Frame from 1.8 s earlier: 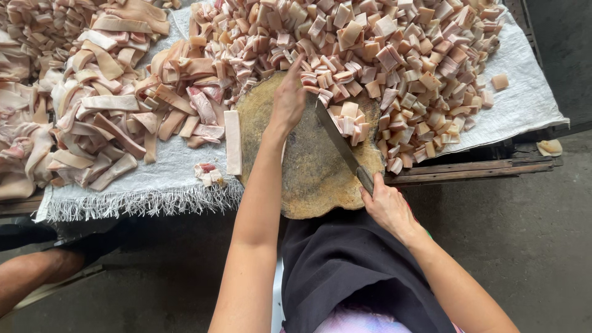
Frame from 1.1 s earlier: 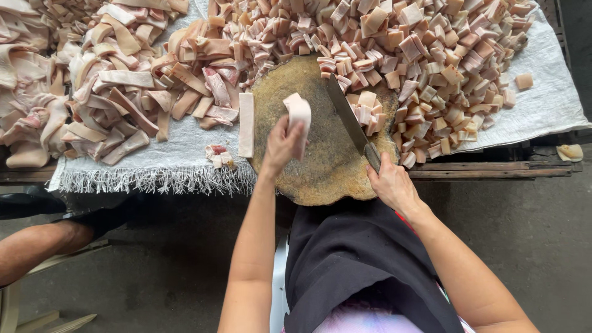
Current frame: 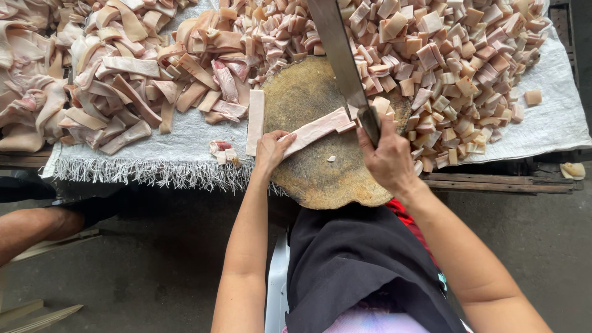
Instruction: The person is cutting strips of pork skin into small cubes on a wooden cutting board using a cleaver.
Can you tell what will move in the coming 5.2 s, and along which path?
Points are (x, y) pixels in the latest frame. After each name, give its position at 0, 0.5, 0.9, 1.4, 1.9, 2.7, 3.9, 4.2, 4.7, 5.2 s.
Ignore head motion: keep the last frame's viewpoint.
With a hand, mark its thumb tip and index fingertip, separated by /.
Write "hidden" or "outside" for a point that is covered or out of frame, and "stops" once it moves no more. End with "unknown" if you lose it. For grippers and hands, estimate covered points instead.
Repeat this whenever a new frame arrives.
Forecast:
steel cleaver: (344, 65) (354, 91) (345, 66) (351, 91) (326, 105) (340, 70) (356, 104) (347, 75) (349, 103) (330, 116)
pale pink pork skin strip: (314, 130) (309, 133) (304, 136) (302, 133) (311, 126) (327, 122) (321, 128) (324, 128) (327, 128) (320, 131)
left hand: (294, 136)/(290, 138) (290, 139)/(286, 139) (284, 141)/(280, 141) (288, 136)/(284, 135) (297, 130)/(294, 129) (315, 124)/(311, 124) (304, 135)/(300, 127) (308, 135)/(305, 126) stops
right hand: (362, 132)/(370, 125) (373, 134)/(379, 136) (358, 130)/(367, 125) (369, 134)/(378, 134) (341, 142)/(355, 136) (360, 137)/(369, 129) (371, 149)/(381, 145) (365, 145)/(373, 141) (367, 150)/(375, 151) (348, 159)/(357, 159)

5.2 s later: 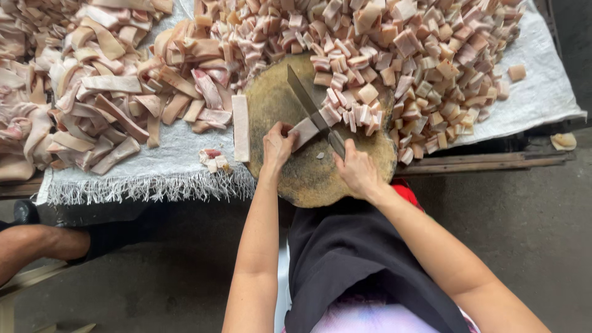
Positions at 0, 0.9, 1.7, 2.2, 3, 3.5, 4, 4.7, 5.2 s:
steel cleaver: (314, 113) (323, 77) (316, 104) (330, 96) (342, 99) (343, 98) (322, 90) (331, 129) (332, 103)
pale pink pork skin strip: (307, 129) (320, 128) (318, 134) (318, 134) hidden hidden hidden hidden hidden
long rectangular pork skin strip: (240, 129) (240, 129) (240, 129) (240, 129) (266, 122) (319, 129) (312, 135) (316, 146) (305, 150)
left hand: (295, 131)/(290, 127) (312, 128)/(308, 125) (300, 125)/(297, 119) (296, 130)/(294, 115) (274, 130)/(265, 122) (299, 138)/(294, 131) (291, 145)/(286, 144) (288, 153)/(296, 143) (279, 155)/(292, 145)
right hand: (337, 154)/(347, 152) (349, 144)/(356, 139) (339, 154)/(349, 149) (351, 144)/(361, 140) (365, 142)/(384, 113) (362, 140)/(380, 112) (346, 143)/(356, 143) (352, 169)/(364, 160) (353, 138)/(364, 135)

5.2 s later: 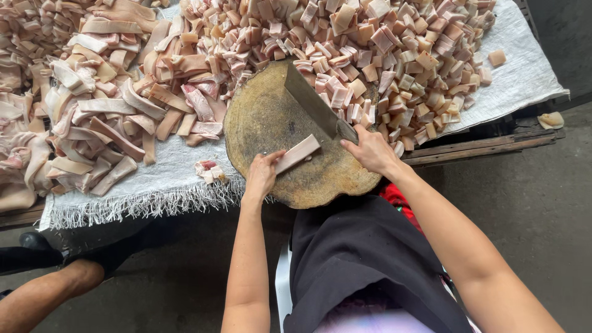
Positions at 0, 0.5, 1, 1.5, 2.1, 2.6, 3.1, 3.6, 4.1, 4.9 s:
steel cleaver: (317, 106) (385, 81) (368, 37) (367, 34) outside outside outside outside (411, 2) outside
heap of pork skin cubes: (365, 54) (367, 32) outside (351, 1) outside outside outside outside outside outside
left hand: (271, 161)/(283, 150) (370, 123)/(345, 88) (307, 49)/(312, 10) (292, 22)/(287, 20) (351, 18)/outside outside outside outside (370, 48)/outside outside
right hand: (340, 139)/(352, 135) (393, 127)/(406, 116) (372, 89)/(385, 81) (369, 84)/(385, 77) (395, 60)/(409, 51) outside outside outside (409, 56)/(429, 40) outside

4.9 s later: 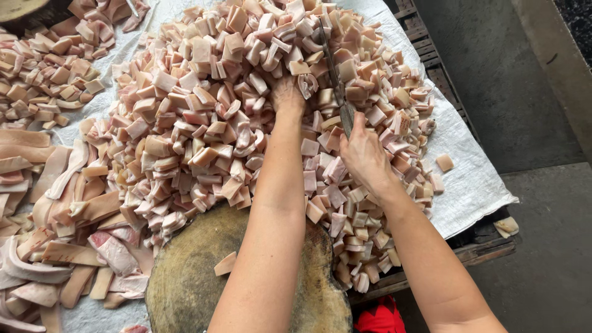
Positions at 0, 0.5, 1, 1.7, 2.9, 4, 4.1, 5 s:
steel cleaver: (336, 81) (337, 106) (334, 175) (324, 170) (319, 255) (299, 236) (298, 227) (303, 244)
long rectangular pork skin strip: outside outside outside outside (286, 265) (286, 259) (282, 257) (291, 252)
heap of pork skin cubes: (278, 120) (276, 120) (285, 133) (285, 120) (307, 144) stops
left hand: (297, 85)/(295, 71) (298, 116)/(295, 102) (306, 216)/(272, 162) (259, 136)/(261, 105) (273, 251)/(268, 250) (269, 253)/(264, 248) (268, 255)/(264, 250) (279, 247)/(277, 241)
right hand: (344, 134)/(358, 119) (353, 169)/(367, 145) (351, 231)/(363, 204) (342, 233)/(354, 205) (346, 313)/(354, 286) (320, 280)/(334, 268) (325, 275)/(338, 262) (330, 300)/(337, 280)

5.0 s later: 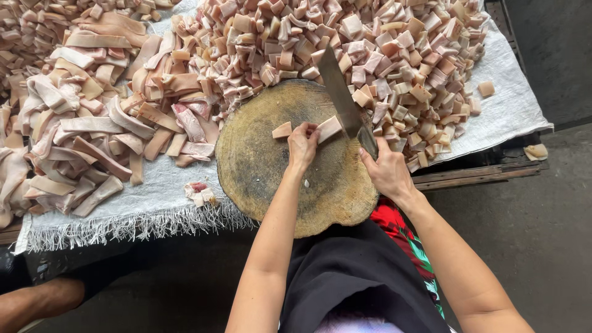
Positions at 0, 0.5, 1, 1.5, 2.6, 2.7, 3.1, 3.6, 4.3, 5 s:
steel cleaver: (344, 100) (331, 109) (325, 119) (327, 112) (326, 112) (326, 108) (324, 106) (331, 117) (338, 126) (324, 134)
small tan wedge of pork skin: (282, 130) (282, 130) (282, 130) (282, 130) (282, 130) (282, 130) (282, 130) (282, 130) (284, 53) hidden
bunch of pink pork skin strips: hidden hidden (189, 125) (189, 125) (181, 115) (177, 114) (163, 135) (260, 171) (265, 160) (265, 160)
short curved pork skin strip: hidden hidden hidden hidden hidden hidden hidden (266, 130) (277, 132) (274, 116)
left hand: (317, 130)/(315, 127) (318, 129)/(315, 127) (319, 129)/(315, 124) (308, 129)/(302, 118) (198, 108)/(195, 95) (195, 113)/(192, 100) (171, 129)/(156, 106) (286, 157)/(265, 122) (293, 82)/(287, 73) (262, 119)/(267, 112)
right hand: (360, 147)/(367, 140) (350, 151)/(363, 148) (342, 155)/(355, 151) (350, 160)/(358, 154) (343, 153)/(359, 147) (343, 151)/(358, 143) (341, 149)/(357, 143) (351, 158)/(361, 152) (353, 169)/(369, 163) (348, 168)/(358, 163)

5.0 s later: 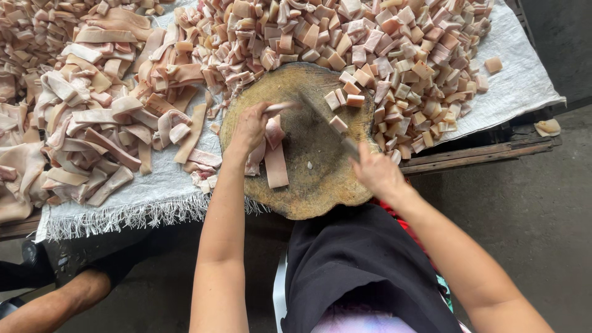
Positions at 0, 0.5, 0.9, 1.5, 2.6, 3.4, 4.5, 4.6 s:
steel cleaver: (328, 125) (369, 51) (348, 128) (339, 70) (343, 111) (342, 96) (338, 147) (335, 142)
short curved pork skin strip: (278, 108) (322, 126) (309, 133) (327, 120) (328, 126) (330, 121) (326, 127) (325, 126)
left hand: (266, 112)/(271, 105) (314, 124)/(307, 121) (297, 137)/(293, 132) (313, 125)/(310, 121) (320, 123)/(318, 122) (332, 134)/(323, 118) (313, 135)/(310, 123) (315, 142)/(312, 126)
right hand: (353, 159)/(363, 153) (378, 103)/(383, 104) (373, 165)/(384, 154) (361, 142)/(372, 131) (362, 151)/(374, 142) (361, 142)/(370, 144) (364, 183)/(374, 170) (360, 178)/(372, 169)

